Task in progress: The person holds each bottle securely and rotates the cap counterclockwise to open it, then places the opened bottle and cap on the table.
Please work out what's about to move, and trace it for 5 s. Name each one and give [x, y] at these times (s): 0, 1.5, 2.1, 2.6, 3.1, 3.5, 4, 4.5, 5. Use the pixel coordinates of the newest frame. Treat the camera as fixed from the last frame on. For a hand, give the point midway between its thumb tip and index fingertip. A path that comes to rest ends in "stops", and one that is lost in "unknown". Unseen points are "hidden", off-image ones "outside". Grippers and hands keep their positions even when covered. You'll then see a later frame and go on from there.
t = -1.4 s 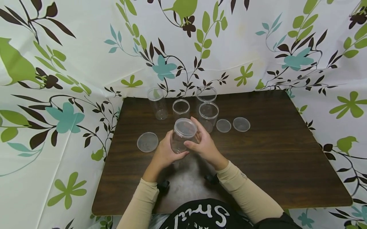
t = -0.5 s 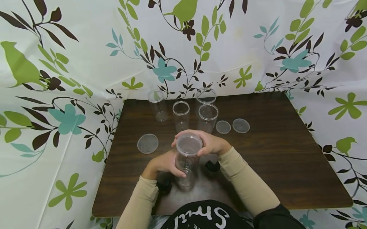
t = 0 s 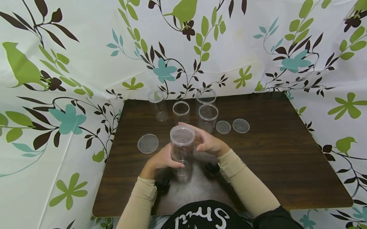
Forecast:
clear plastic jar: [182, 156] [183, 160] [176, 149] [177, 140] [180, 152] [182, 162] [176, 151] [177, 143] [180, 153]
round translucent lid: [182, 135] [185, 141] [176, 131] [178, 129] [180, 136] [183, 143] [173, 131] [178, 131] [181, 136]
left hand: [186, 155] [185, 160] [177, 146] [176, 141] [181, 151] [184, 163] [179, 151] [179, 144] [183, 152]
right hand: [186, 135] [180, 143] [183, 133] [180, 130] [174, 136] [178, 144] [184, 131] [180, 134] [177, 137]

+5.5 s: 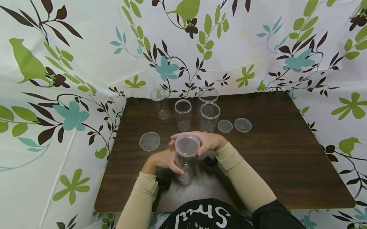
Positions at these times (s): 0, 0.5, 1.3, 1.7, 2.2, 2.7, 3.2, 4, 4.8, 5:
clear plastic jar: [186, 163] [178, 150] [180, 146] [184, 158] [185, 158] [174, 145] [176, 145] [182, 155] [174, 147] [175, 148]
round translucent lid: [188, 144] [176, 130] [181, 132] [184, 141] [185, 140] [170, 127] [175, 130] [183, 138] [173, 130] [174, 132]
left hand: [187, 161] [181, 149] [183, 145] [186, 158] [187, 157] [178, 144] [179, 144] [185, 154] [177, 145] [178, 146]
right hand: [182, 148] [187, 130] [179, 133] [178, 143] [183, 136] [183, 134] [178, 136] [178, 138] [181, 139] [178, 138]

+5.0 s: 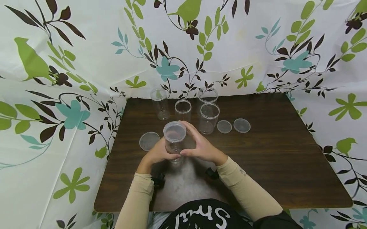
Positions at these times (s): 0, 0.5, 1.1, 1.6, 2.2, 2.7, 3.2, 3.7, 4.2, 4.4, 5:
clear plastic jar: [175, 148] [182, 156] [178, 149] [174, 146] [183, 154] [184, 155] [176, 150] [177, 149] [183, 157] [185, 158] [180, 153]
round translucent lid: [174, 131] [183, 138] [177, 131] [173, 129] [183, 138] [185, 138] [176, 132] [176, 133] [183, 141] [186, 143] [180, 136]
left hand: [179, 146] [185, 154] [180, 147] [177, 145] [184, 151] [186, 153] [178, 147] [179, 147] [186, 156] [188, 157] [182, 151]
right hand: [178, 137] [176, 139] [185, 128] [182, 137] [177, 140] [182, 138] [186, 134] [182, 140] [178, 140] [181, 141] [185, 134]

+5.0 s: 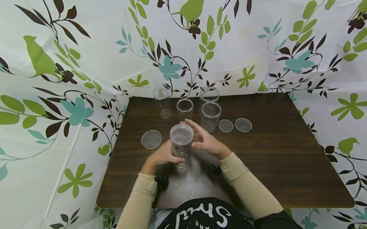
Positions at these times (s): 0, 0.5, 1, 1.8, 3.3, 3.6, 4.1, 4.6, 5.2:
clear plastic jar: [181, 151] [177, 146] [183, 151] [183, 150] [167, 117] stops
round translucent lid: [182, 134] [177, 129] [184, 135] [194, 126] [217, 121] [221, 119] [240, 108] [234, 104] [225, 113]
left hand: [184, 149] [179, 144] [186, 149] [185, 150] [167, 119] stops
right hand: [187, 132] [185, 137] [181, 134] [193, 126] [219, 119] [223, 117] [242, 103] [234, 101] [225, 111]

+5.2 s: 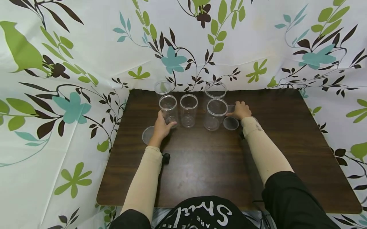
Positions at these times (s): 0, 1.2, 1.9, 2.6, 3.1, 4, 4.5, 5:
clear plastic jar: [165, 97] [165, 97] [165, 98] [157, 101] [144, 112] [175, 135] [194, 138] [195, 147]
round translucent lid: [163, 87] [163, 87] [163, 88] [154, 89] [140, 97] [179, 122] [203, 130] [201, 132]
left hand: [168, 116] [154, 114] [158, 103] [155, 104] [141, 112] [175, 139] [193, 141] [195, 146]
right hand: [231, 108] [240, 106] [242, 110] [243, 112] [243, 112] [206, 124] [199, 125] [194, 130]

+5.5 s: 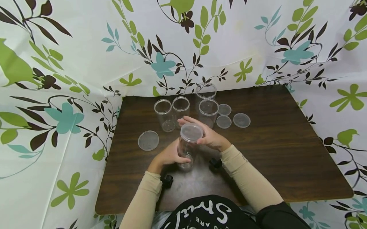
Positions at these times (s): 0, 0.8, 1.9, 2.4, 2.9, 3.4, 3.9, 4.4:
clear plastic jar: [188, 149] [184, 137] [183, 143] [182, 138] [187, 152] [189, 154] [180, 142] [180, 141]
round translucent lid: [192, 132] [188, 125] [184, 127] [185, 127] [188, 136] [190, 139] [179, 126] [180, 126]
left hand: [190, 150] [186, 140] [185, 144] [183, 140] [189, 153] [191, 156] [181, 142] [182, 140]
right hand: [188, 129] [192, 127] [190, 126] [188, 130] [182, 140] [186, 138] [191, 130] [188, 135]

